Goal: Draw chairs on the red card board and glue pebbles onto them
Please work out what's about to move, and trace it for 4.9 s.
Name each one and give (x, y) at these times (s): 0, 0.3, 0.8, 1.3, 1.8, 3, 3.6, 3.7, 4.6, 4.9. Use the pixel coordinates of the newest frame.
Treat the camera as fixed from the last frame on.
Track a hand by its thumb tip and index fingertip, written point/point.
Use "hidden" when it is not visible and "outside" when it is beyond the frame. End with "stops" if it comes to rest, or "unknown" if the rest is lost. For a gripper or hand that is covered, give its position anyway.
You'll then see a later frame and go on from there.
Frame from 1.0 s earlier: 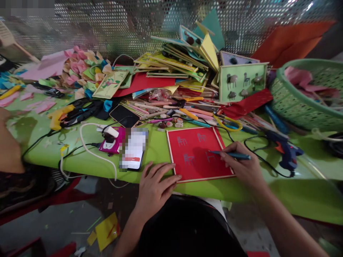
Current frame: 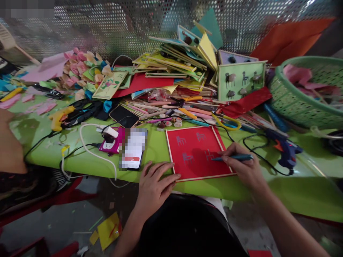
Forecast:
teal pen: (232, 158) (233, 158) (232, 157) (232, 158) (233, 153) (231, 154) (234, 153) (234, 153) (237, 157) (241, 156)
right hand: (223, 156)/(226, 159) (223, 155)/(227, 158) (222, 155)/(226, 158) (222, 156)/(226, 159) (224, 151)/(227, 154) (223, 152)/(227, 155) (226, 150)/(230, 154) (226, 150)/(230, 154) (227, 154)/(233, 159) (231, 151)/(235, 156)

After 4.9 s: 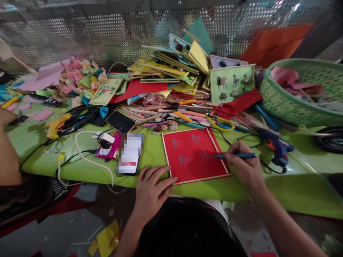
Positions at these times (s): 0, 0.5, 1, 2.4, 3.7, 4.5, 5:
teal pen: (235, 156) (233, 158) (232, 158) (222, 154) (227, 156) (223, 159) (223, 159)
right hand: (225, 152)/(229, 157) (223, 155)/(228, 160) (222, 154)/(227, 159) (213, 152)/(217, 153) (216, 155)/(222, 156) (213, 158)/(219, 160) (214, 158)/(219, 159)

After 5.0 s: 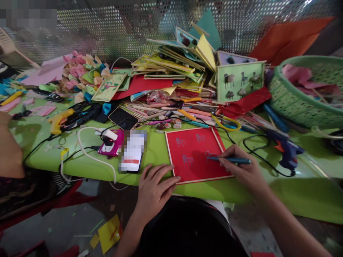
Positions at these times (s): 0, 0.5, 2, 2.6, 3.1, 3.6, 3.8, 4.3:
teal pen: (229, 160) (237, 155) (235, 158) (230, 153) (226, 153) stops
right hand: (219, 158)/(224, 160) (228, 152)/(233, 156) (225, 154)/(231, 159) (220, 151)/(225, 153) (215, 152)/(222, 154) (215, 152)/(220, 154) (215, 151)/(220, 153) (216, 150)/(221, 152)

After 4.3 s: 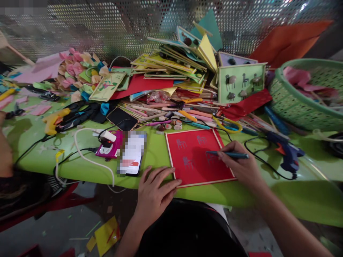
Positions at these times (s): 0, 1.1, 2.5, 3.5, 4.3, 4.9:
teal pen: (227, 154) (234, 158) (232, 158) stops
right hand: (218, 152)/(222, 154) (224, 155)/(229, 159) (223, 155)/(229, 158) (220, 155)/(226, 158) stops

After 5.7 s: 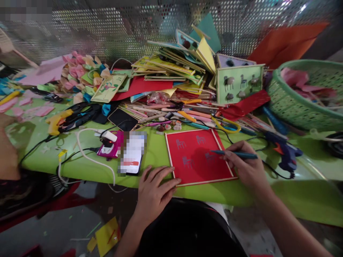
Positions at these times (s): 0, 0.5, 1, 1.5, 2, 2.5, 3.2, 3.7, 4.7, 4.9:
teal pen: (234, 154) (257, 152) (255, 150) (258, 150) (267, 155) (218, 135) (212, 139) stops
left hand: (171, 184)/(181, 180) (171, 184)/(181, 181) (172, 184)/(179, 181) (173, 181)/(177, 181) (176, 184)/(180, 175) (171, 179)/(176, 174) stops
right hand: (223, 151)/(228, 152) (245, 150)/(252, 148) (271, 152)/(257, 147) (275, 152)/(266, 149) (258, 154)/(260, 152) (210, 136)/(214, 135) (205, 138)/(209, 139) (204, 138)/(208, 139) (206, 137)/(211, 138) (207, 137)/(211, 138)

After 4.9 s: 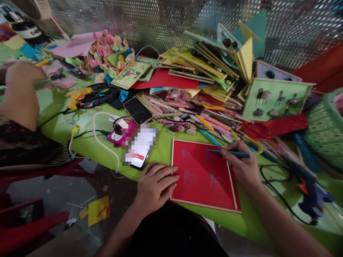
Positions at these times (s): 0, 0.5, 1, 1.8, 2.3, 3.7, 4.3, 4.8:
teal pen: (229, 153) (230, 153) (228, 153) (226, 154) (227, 153) (260, 158) (271, 153) (273, 141)
left hand: (172, 180)/(180, 178) (172, 180)/(179, 179) (172, 181)/(180, 178) (172, 180)/(179, 179) (172, 180)/(179, 178) (174, 177)/(180, 174) (194, 135)/(192, 136) (195, 115)/(196, 115)
right hand: (221, 150)/(226, 152) (222, 150)/(226, 152) (221, 149)/(225, 152) (219, 151)/(223, 154) (220, 150)/(223, 152) (259, 155)/(257, 154) (262, 155)/(270, 147) (282, 146)/(281, 140)

